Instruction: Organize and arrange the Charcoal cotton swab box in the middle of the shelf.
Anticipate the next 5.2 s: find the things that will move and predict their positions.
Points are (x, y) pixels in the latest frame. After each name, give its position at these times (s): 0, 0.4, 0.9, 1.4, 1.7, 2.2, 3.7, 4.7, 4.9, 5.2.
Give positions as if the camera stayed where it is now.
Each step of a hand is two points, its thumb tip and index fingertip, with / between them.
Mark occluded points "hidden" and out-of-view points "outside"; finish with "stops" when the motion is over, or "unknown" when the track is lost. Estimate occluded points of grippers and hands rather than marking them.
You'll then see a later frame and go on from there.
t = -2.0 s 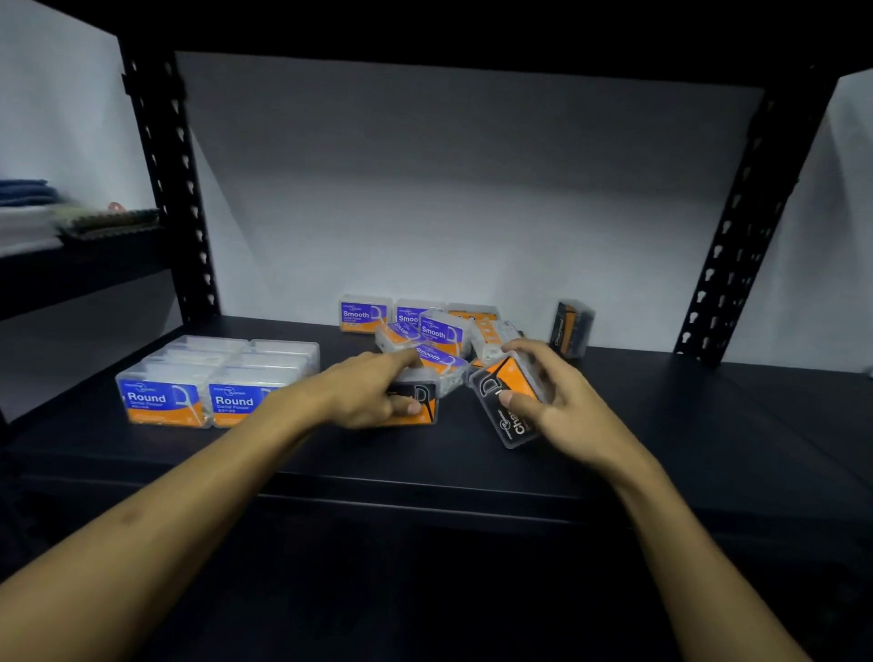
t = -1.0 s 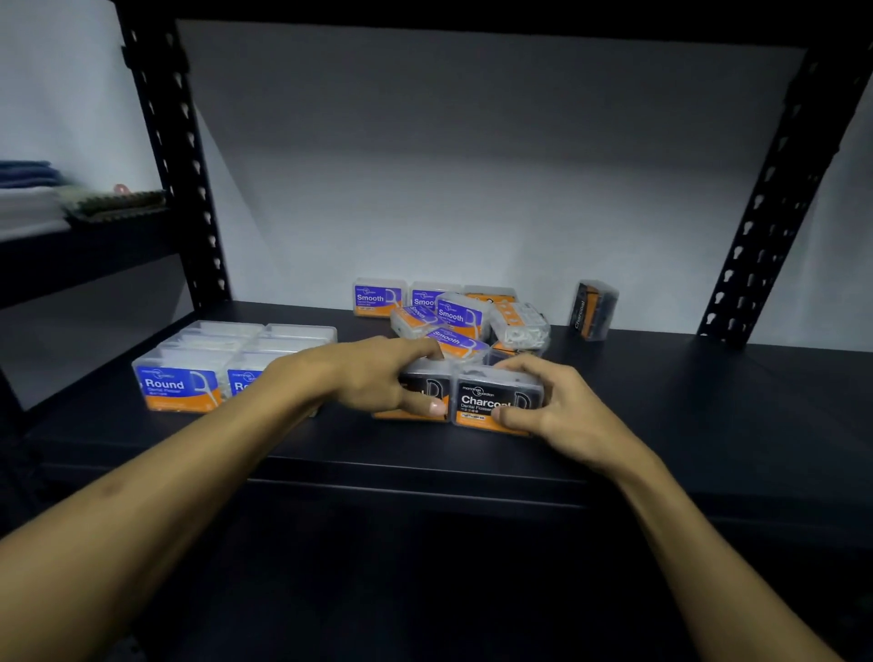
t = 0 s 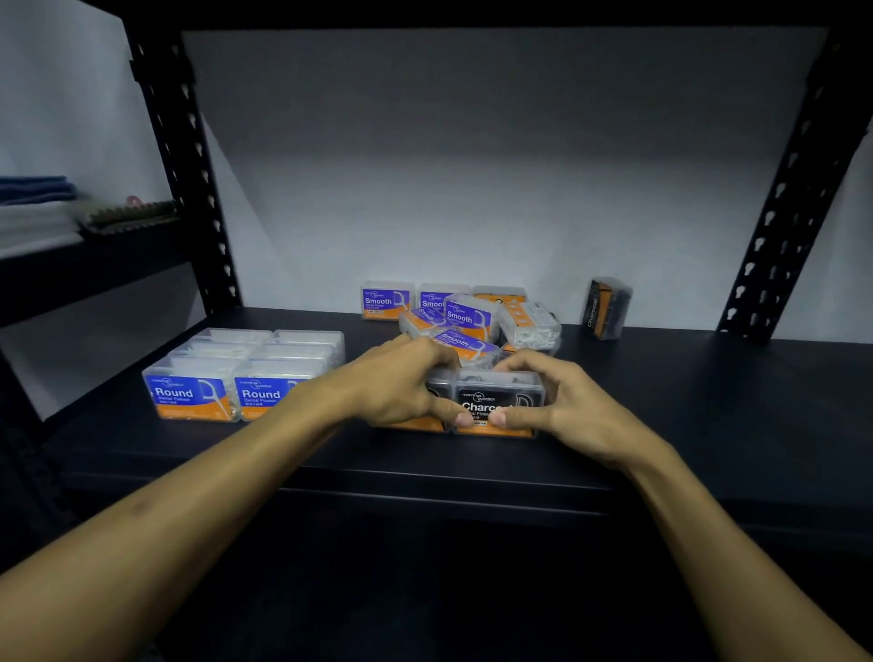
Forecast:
black and orange Charcoal box: hidden hidden hidden (539, 323) (539, 323) (534, 329) (509, 317) (422, 361) (426, 360) (417, 363)
black and orange Charcoal box: hidden hidden (527, 356) (572, 356) (571, 358) (599, 367) (595, 355) (521, 364) (519, 366) (502, 363)
purple and orange Smooth box: (529, 324) (529, 324) (535, 326) (486, 317) (462, 326) (487, 324) stops
left hand: (476, 421)/(452, 388) (496, 371)/(473, 350) (552, 344)/(549, 307) (498, 340)/(501, 287) (479, 339)/(478, 300) (551, 330)/(549, 316) (528, 322)/(539, 291) (438, 368)/(460, 337) (451, 368)/(465, 335) (431, 338)/(448, 342)
right hand: (495, 419)/(493, 383) (533, 371)/(525, 348) (521, 372)/(567, 301) (552, 373)/(597, 334) (552, 378)/(581, 330) (581, 372)/(601, 336) (590, 348)/(602, 294) (536, 367)/(527, 337) (531, 362)/(526, 337) (537, 317)/(501, 338)

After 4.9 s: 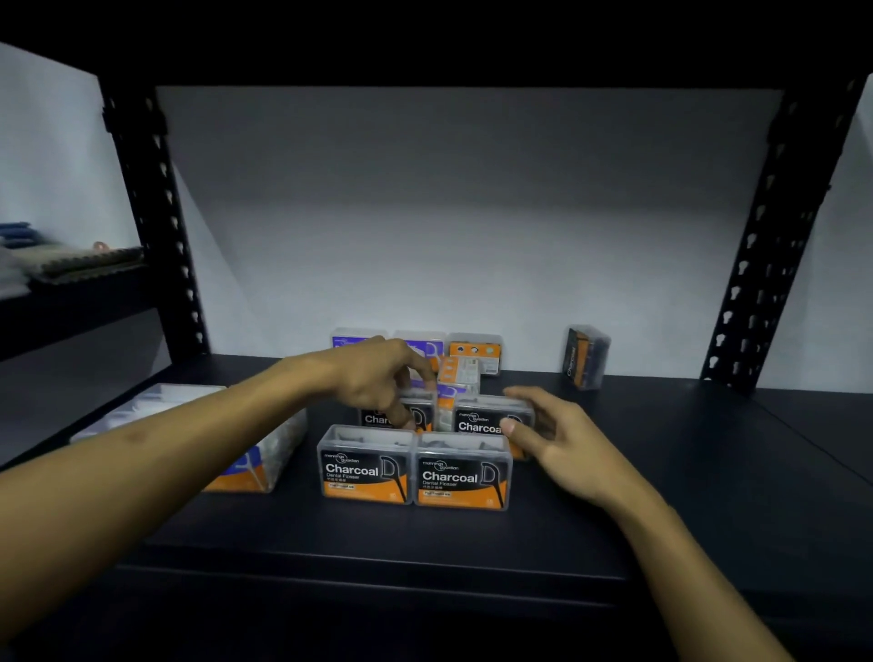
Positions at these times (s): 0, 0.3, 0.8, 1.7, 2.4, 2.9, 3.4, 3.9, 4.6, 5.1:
black and orange Charcoal box: (396, 415) (386, 418) (377, 432) (387, 427) (380, 428) stops
black and orange Charcoal box: (492, 423) (472, 422) (460, 425) stops
black and orange Charcoal box: (475, 352) (475, 352) (475, 352) (475, 352) (475, 352) (475, 352) (481, 353) (512, 368) (522, 401) (507, 374)
black and orange Charcoal box: (585, 356) (585, 356) (585, 356) (585, 356) (585, 356) (585, 356) (586, 352) (607, 363) (629, 430) (649, 415)
left hand: (417, 428)/(435, 390) (397, 395)/(416, 398) (416, 412)/(422, 412) (405, 417)/(401, 415) (409, 399)/(411, 404) (466, 336)/(466, 334) (501, 344)/(491, 327) (524, 368)/(535, 354) (520, 400)/(542, 369) (514, 364)/(535, 336)
right hand: (502, 422)/(497, 393) (502, 379)/(470, 396) (445, 495)/(447, 423) (440, 496)/(451, 424) (452, 445)/(462, 390) (568, 404)/(610, 362) (575, 361)/(605, 321) (594, 369)/(620, 360) (620, 457)/(638, 413) (650, 441)/(669, 376)

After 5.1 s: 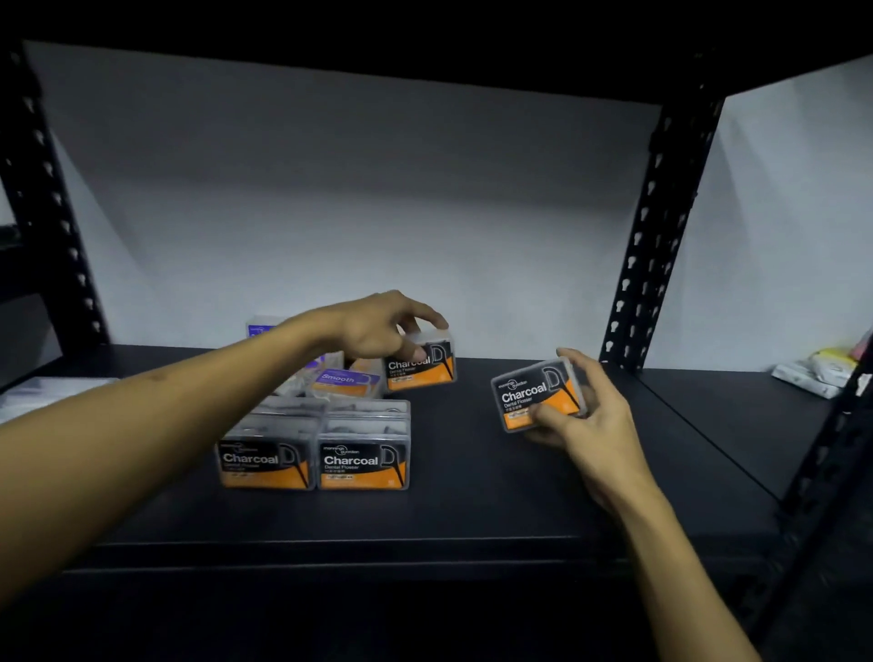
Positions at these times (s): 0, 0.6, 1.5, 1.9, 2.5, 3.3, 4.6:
black and orange Charcoal box: (284, 408) (284, 408) (284, 408) (284, 408) (302, 414) (299, 420) (294, 416)
black and orange Charcoal box: (419, 360) (277, 379) (289, 389) stops
black and orange Charcoal box: (537, 394) (427, 405) (394, 388) (365, 390) (358, 392) (364, 393) (365, 394)
left hand: (421, 351)/(443, 324) (277, 382)/(313, 354) (309, 376)/(325, 373) (302, 384)/(327, 382) (318, 403)/(319, 371) (311, 404)/(303, 373) (299, 402)/(291, 376)
right hand: (535, 417)/(552, 359) (425, 409)/(430, 373) (404, 391)/(392, 367) (372, 364)/(358, 379) (346, 453)/(349, 390) (329, 463)/(361, 390) (330, 455)/(353, 390)

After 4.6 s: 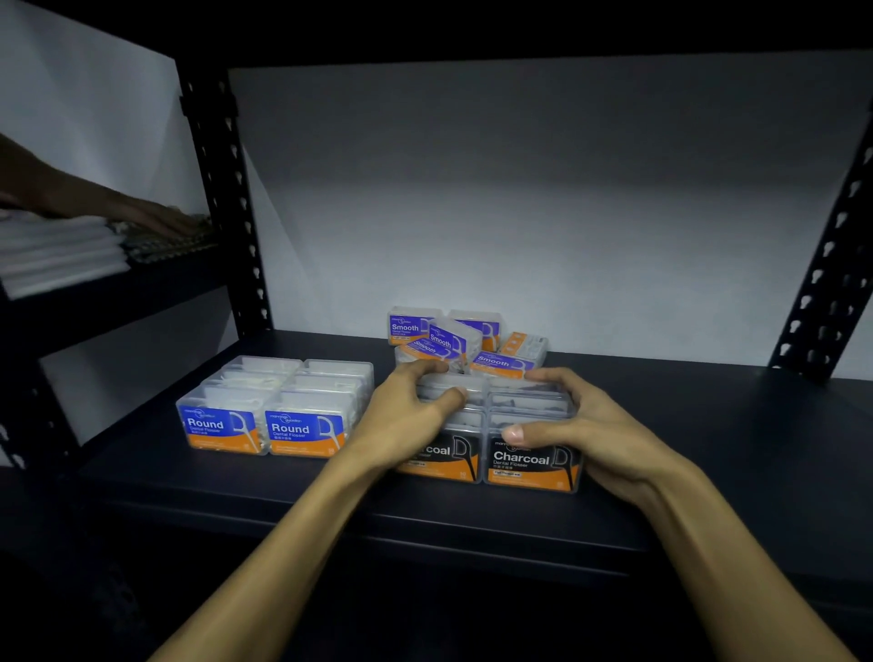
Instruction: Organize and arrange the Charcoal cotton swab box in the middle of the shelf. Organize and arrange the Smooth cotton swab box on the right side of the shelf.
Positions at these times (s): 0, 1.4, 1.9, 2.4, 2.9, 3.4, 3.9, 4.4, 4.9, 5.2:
purple and orange Smooth box: hidden (424, 362) (441, 341) (571, 332) (650, 422) (646, 446) (642, 453) (646, 461) (655, 464) (658, 463)
purple and orange Smooth box: (501, 366) (501, 367) (552, 366) (658, 404) (766, 443) (778, 459) (768, 469) (780, 478) stops
left hand: (462, 392)/(447, 366) (449, 369)/(432, 328) (453, 345)/(436, 302) (590, 332)/(581, 314) (681, 437)/(664, 399) (733, 472)/(710, 417) (743, 479)/(701, 441) (748, 490)/(704, 445) (753, 514)/(711, 449) (744, 513)/(705, 442)
right hand: (511, 448)/(516, 384) (519, 383)/(521, 354) (554, 405)/(564, 360) (671, 439)/(670, 385) (789, 476)/(774, 417) (795, 478)/(788, 435) (793, 486)/(776, 442) (788, 498)/(774, 447) (792, 501)/(774, 454) (796, 504)/(775, 453)

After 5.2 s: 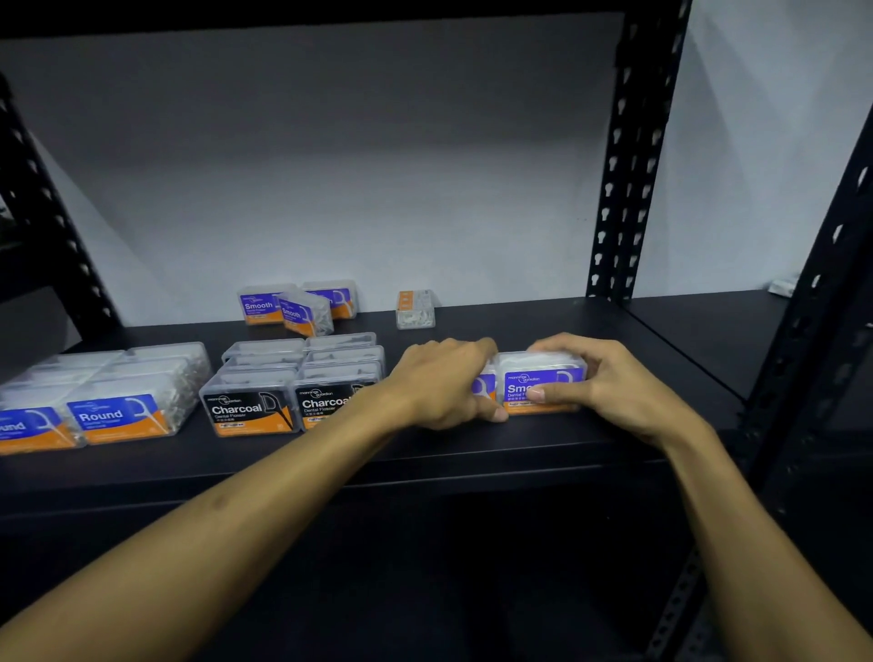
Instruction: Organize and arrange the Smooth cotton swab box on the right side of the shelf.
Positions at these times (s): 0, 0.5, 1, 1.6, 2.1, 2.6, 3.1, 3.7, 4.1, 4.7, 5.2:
purple and orange Smooth box: (266, 304) (266, 304) (266, 304) (263, 303) (260, 302) (264, 310) (268, 293) (436, 329) (445, 348) (456, 348) (462, 352)
purple and orange Smooth box: (306, 313) (306, 313) (306, 313) (306, 313) (299, 312) (316, 325) (419, 280) (611, 341) (608, 345) stops
left hand: (508, 412)/(488, 362) (509, 410)/(488, 366) (516, 392)/(490, 333) (268, 296)/(272, 275) (262, 299)/(268, 269) (263, 307)/(263, 284) (261, 285)/(267, 266) (440, 323)/(449, 298) (477, 321)/(464, 330) (493, 398)/(472, 355) (477, 409)/(471, 353)
right hand: (534, 395)/(528, 360) (535, 398)/(528, 360) (570, 347)/(563, 327) (437, 293)/(451, 269) (302, 304)/(315, 285) (309, 325)/(303, 299) (408, 278)/(406, 255) (605, 343)/(606, 313) (602, 339)/(604, 309) (602, 342)/(603, 311) (606, 323)/(595, 315)

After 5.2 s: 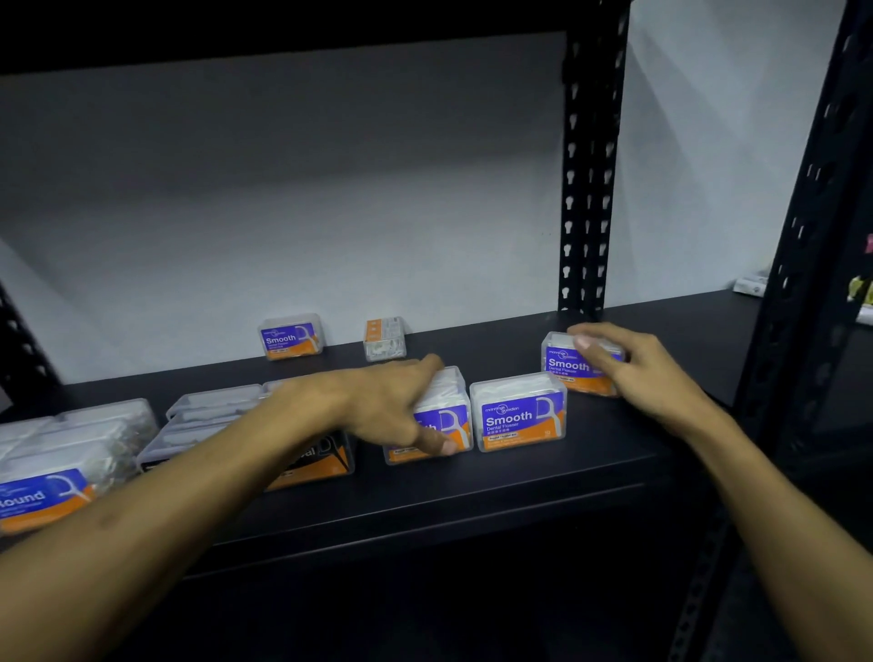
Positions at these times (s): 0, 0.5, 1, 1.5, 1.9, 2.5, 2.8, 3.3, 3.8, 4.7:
purple and orange Smooth box: (581, 364) (533, 369) (509, 375) stops
purple and orange Smooth box: (292, 337) (292, 337) (292, 337) (292, 337) (292, 337) (292, 337) (292, 338) (295, 343) (367, 353) (417, 361)
purple and orange Smooth box: (385, 338) (385, 338) (385, 338) (385, 338) (385, 338) (385, 338) (385, 338) (396, 345) (509, 341) (574, 354)
left hand: (454, 446)/(444, 383) (480, 451)/(452, 386) (481, 447)/(450, 390) (479, 453)/(449, 391) (482, 452)/(445, 393) (308, 297)/(313, 290) (278, 333)/(287, 309) (288, 341)/(291, 316) (375, 348)/(373, 323) (434, 356)/(446, 339)
right hand: (581, 339)/(568, 331) (545, 326)/(525, 355) (502, 407)/(496, 368) (503, 428)/(501, 369) (505, 430)/(503, 373) (448, 334)/(446, 312) (422, 346)/(380, 313) (418, 355)/(382, 342) (506, 349)/(494, 339) (558, 346)/(564, 332)

